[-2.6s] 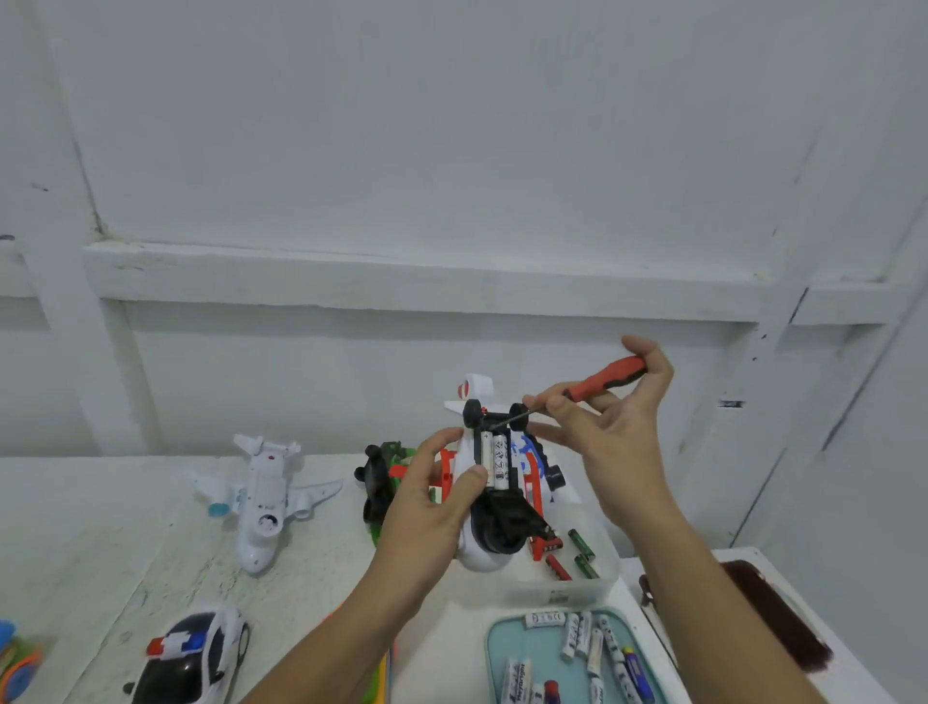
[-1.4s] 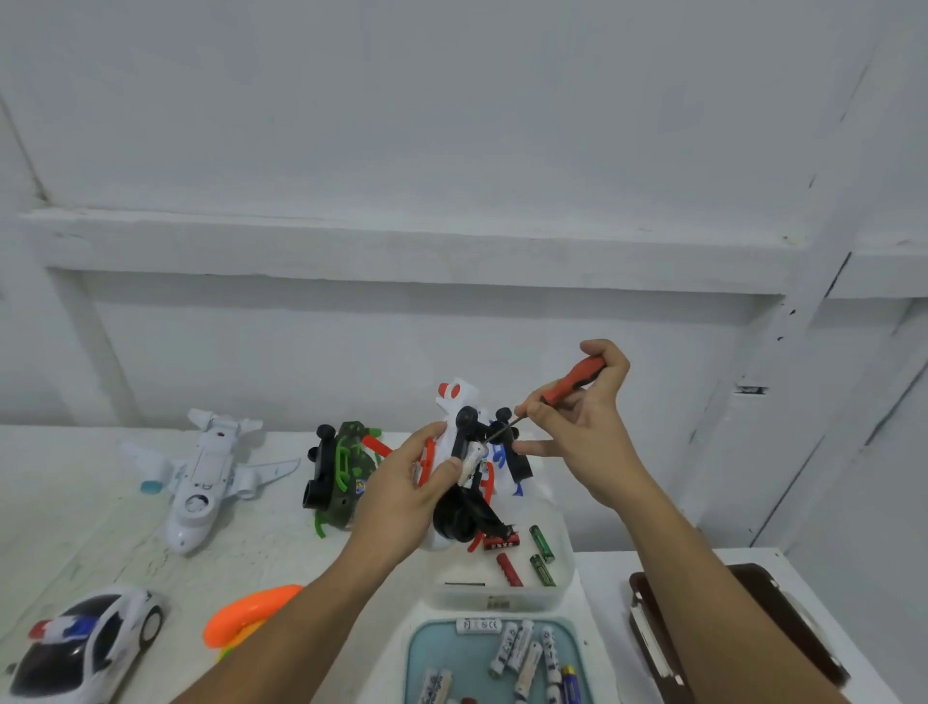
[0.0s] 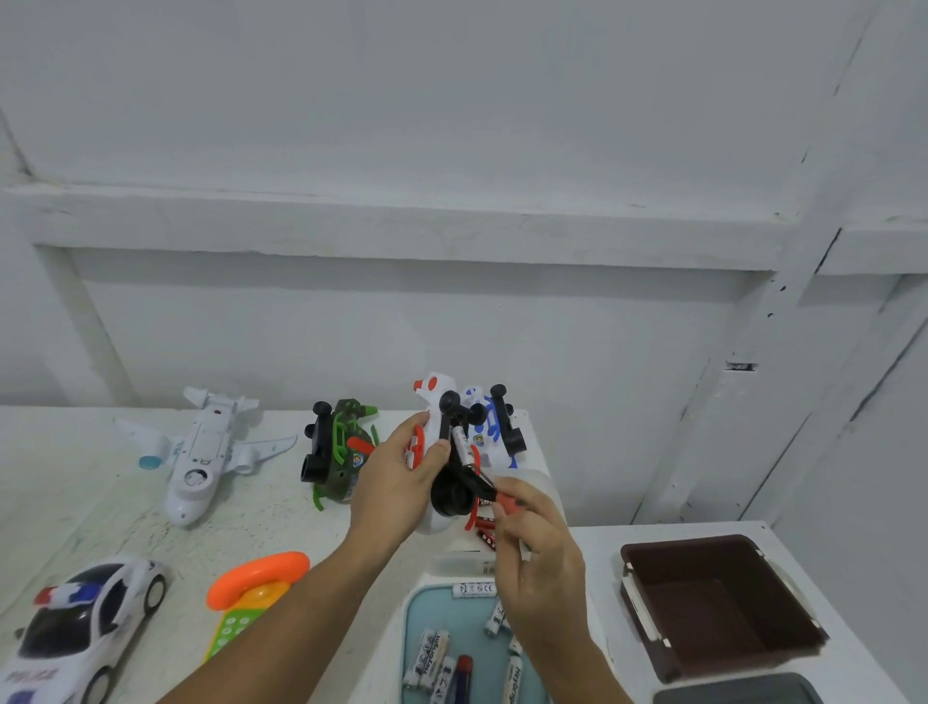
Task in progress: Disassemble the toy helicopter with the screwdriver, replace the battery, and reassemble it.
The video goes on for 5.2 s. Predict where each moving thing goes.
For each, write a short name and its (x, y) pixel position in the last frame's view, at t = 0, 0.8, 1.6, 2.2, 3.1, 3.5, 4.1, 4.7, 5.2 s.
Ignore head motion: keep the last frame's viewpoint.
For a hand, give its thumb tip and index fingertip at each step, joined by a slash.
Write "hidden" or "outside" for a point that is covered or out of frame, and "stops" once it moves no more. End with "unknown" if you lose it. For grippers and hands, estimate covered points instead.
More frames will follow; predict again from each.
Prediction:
white and red toy helicopter: (450, 462) (457, 470) (456, 467) (462, 470) (457, 470) (458, 467) (385, 447) (313, 470) (320, 507)
red-handled screwdriver: (502, 498) (530, 435) (525, 385) (554, 392) (532, 413) (533, 415) (529, 479) (329, 623) (313, 669)
white AA battery with black label: (461, 446) (461, 446) (461, 446) (476, 472) (466, 477) (479, 502) (502, 547) stops
left hand: (442, 435)/(425, 405) (448, 443)/(436, 412) (446, 447)/(437, 414) (455, 450)/(448, 415) (443, 439)/(450, 420) (444, 436)/(446, 409) (351, 430)/(360, 404) (286, 477)/(284, 431) (290, 523)/(296, 466)
right hand: (500, 512)/(501, 512) (513, 431)/(536, 420) (513, 384)/(529, 359) (539, 402)/(549, 363) (513, 413)/(536, 392) (511, 420)/(531, 390) (538, 467)/(556, 462) (338, 684)/(346, 660) (337, 658)/(352, 663)

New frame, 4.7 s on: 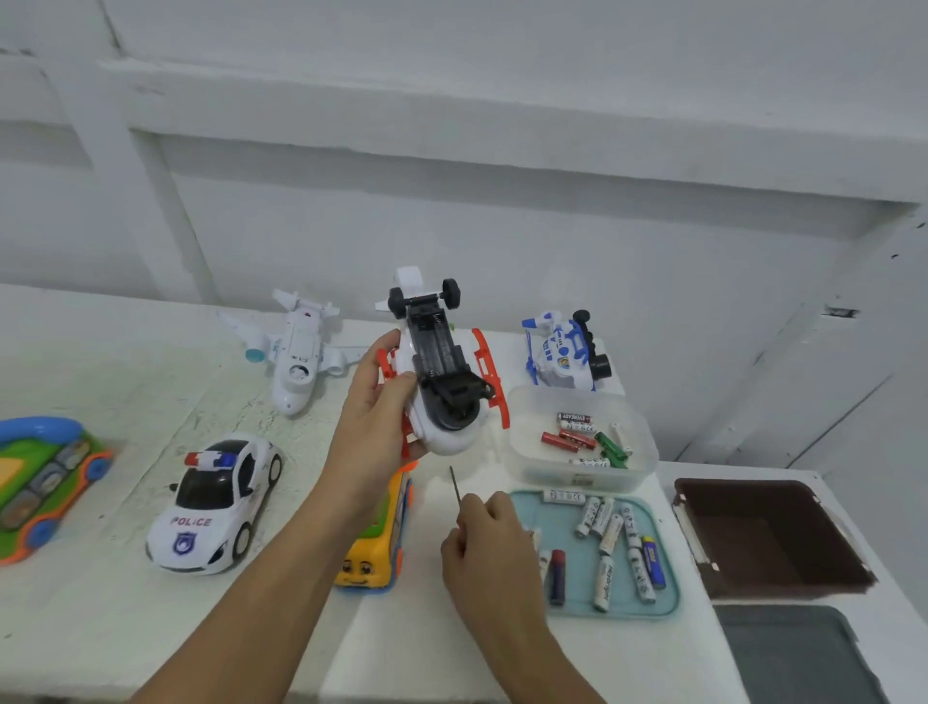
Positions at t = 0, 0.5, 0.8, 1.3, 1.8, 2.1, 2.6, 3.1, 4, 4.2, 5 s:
white and red toy helicopter: (438, 369) (450, 403) (482, 452) (518, 564) (527, 581) (516, 586) (512, 575) (514, 558) (494, 531) (501, 538) (519, 542)
red-handled screwdriver: (461, 505) (449, 541) (466, 583) hidden hidden hidden hidden hidden hidden hidden hidden
white AA battery: hidden hidden hidden hidden (597, 562) (538, 580) (525, 587) (518, 549) (505, 538) stops
left hand: (411, 373)/(412, 328) (423, 414)/(427, 362) (457, 464)/(458, 407) (485, 568)/(485, 512) (495, 588)/(489, 522) (493, 589)/(494, 525) (486, 585)/(482, 516) (487, 571)/(487, 503) (465, 540)/(464, 478) (469, 548)/(468, 487) (491, 551)/(490, 485)
right hand: (447, 559)/(464, 539) (451, 538)/(460, 544) (583, 526)/(585, 536) (608, 546)/(594, 542) (592, 511)/(598, 497) (529, 538)/(534, 543) (508, 538)/(521, 542) (503, 510)/(521, 448) (542, 557)/(541, 558) (544, 552)/(549, 548) (528, 500)/(544, 501)

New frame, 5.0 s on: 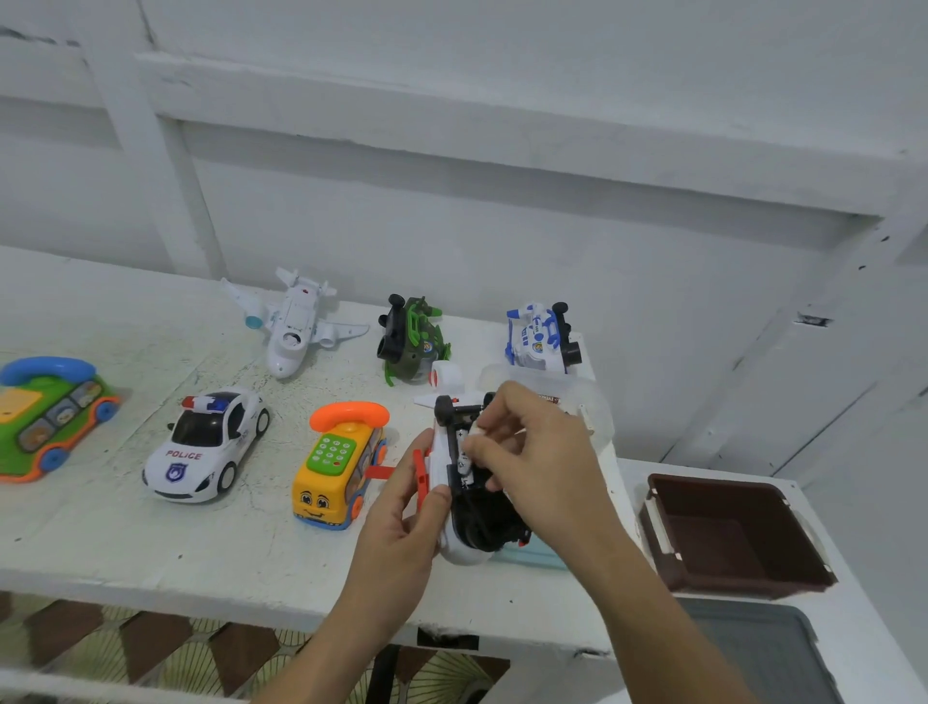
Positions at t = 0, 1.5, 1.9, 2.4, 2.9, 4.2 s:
white and red toy helicopter: (464, 479) (453, 489) (457, 493) (468, 492) (478, 497) (408, 559)
white AA battery: (468, 449) (468, 482) stops
white AA battery: hidden (544, 451) (537, 454) (484, 463) (492, 471) (419, 520)
left hand: (440, 486)/(442, 428) (429, 496)/(428, 444) (432, 498)/(429, 446) (442, 494)/(442, 442) (455, 499)/(452, 442) (381, 564)/(376, 503)
right hand: (470, 437)/(482, 436) (527, 473)/(527, 463) (552, 439)/(542, 444) (498, 474)/(486, 462) (483, 482)/(502, 474) (454, 615)/(445, 572)

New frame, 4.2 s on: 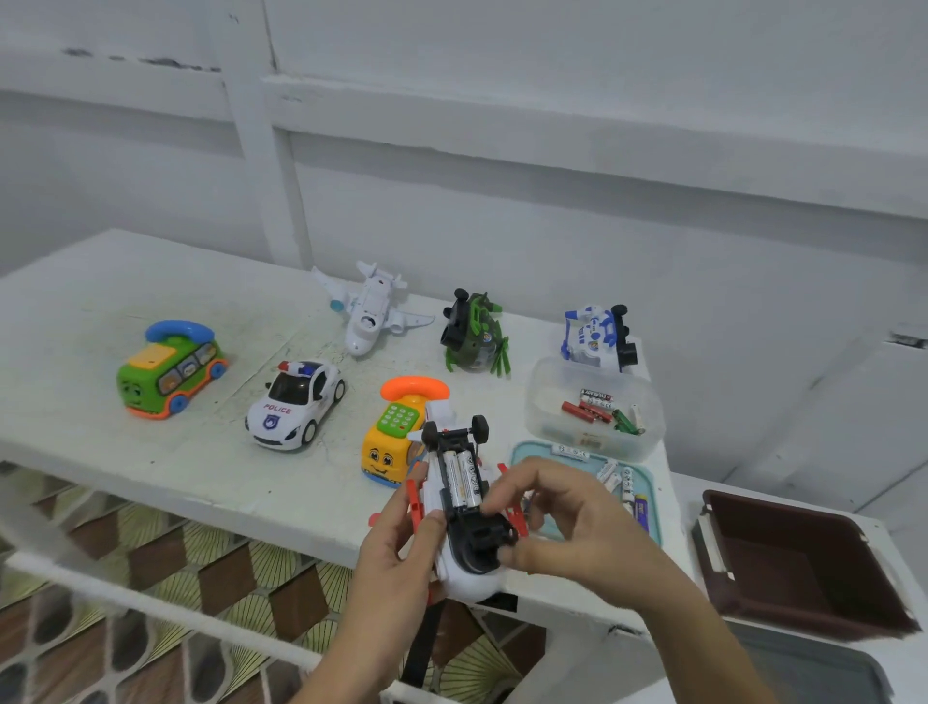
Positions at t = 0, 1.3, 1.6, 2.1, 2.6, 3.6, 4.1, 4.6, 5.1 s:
white and red toy helicopter: (461, 508) (426, 519) (420, 515) (410, 521) (415, 527) (439, 537) (445, 538) stops
red-handled screwdriver: hidden hidden hidden hidden (526, 378) (513, 405) (509, 405) (480, 407) (460, 404)
left hand: (437, 509)/(437, 456) (407, 524)/(419, 464) (420, 506)/(407, 455) (405, 513)/(397, 473) (414, 515)/(402, 477) (437, 522)/(423, 485) (443, 524)/(431, 487) (446, 531)/(436, 488) (444, 535)/(441, 489)
right hand: (500, 550)/(495, 511) (436, 473)/(453, 426) (426, 476)/(455, 429) (464, 469)/(476, 462) (532, 389)/(539, 366) (531, 403)/(538, 329) (520, 404)/(530, 330) (526, 382)/(520, 377) (515, 367)/(489, 343)

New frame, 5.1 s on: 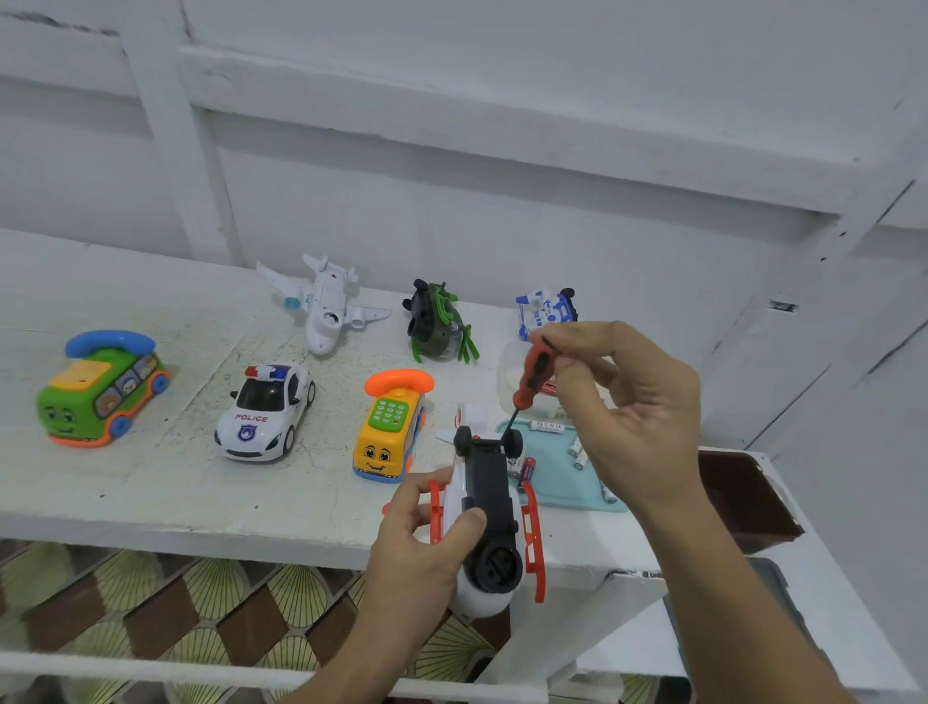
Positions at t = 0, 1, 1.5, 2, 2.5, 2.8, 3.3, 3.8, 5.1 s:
white and red toy helicopter: (486, 517) (484, 513) (450, 494) (418, 460) (453, 419) (477, 370) (453, 281) (283, 217) (178, 291)
red-handled screwdriver: (529, 385) (540, 381) (532, 395) (475, 469) (480, 482) stops
left hand: (487, 512)/(466, 472) (485, 504)/(463, 468) (442, 497)/(430, 462) (420, 458)/(396, 423) (452, 407)/(434, 378) (461, 350)/(460, 325) (423, 301)/(443, 289) (251, 196)/(245, 191) (146, 268)/(104, 247)
right hand: (563, 347)/(543, 327) (516, 340)/(567, 347) (529, 405)/(558, 417) (471, 467)/(467, 478) (525, 395)/(517, 395) (493, 376)/(501, 326) (456, 299)/(485, 271) (276, 208)/(267, 203) (175, 263)/(190, 275)

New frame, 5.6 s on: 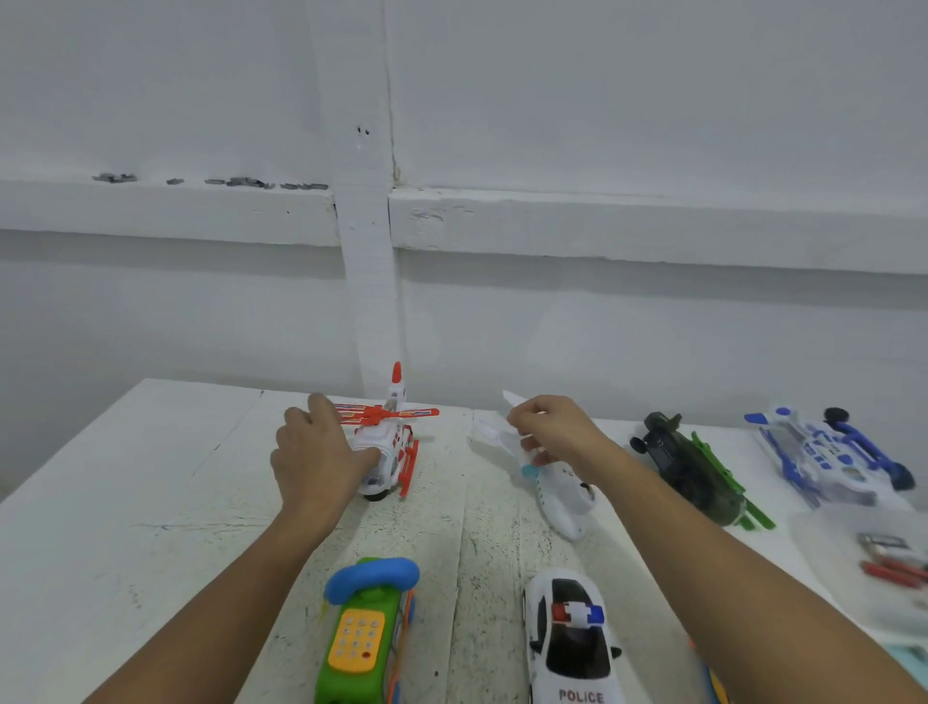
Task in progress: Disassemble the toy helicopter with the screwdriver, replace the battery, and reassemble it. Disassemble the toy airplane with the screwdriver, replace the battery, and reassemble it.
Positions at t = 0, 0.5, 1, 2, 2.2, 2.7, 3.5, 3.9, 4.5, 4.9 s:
white toy airplane: (554, 476) (548, 463) (553, 452) (818, 577) (854, 609) (897, 640) (895, 633) (912, 633) (923, 628) outside
left hand: (376, 453)/(328, 420) (528, 471)/(497, 479) (553, 453)/(551, 452) (914, 667)/(884, 629) outside/(877, 640) outside/(920, 622) outside outside outside outside
right hand: (511, 415)/(511, 420) (568, 462)/(576, 458) (565, 464)/(588, 445) outside outside outside outside outside outside outside

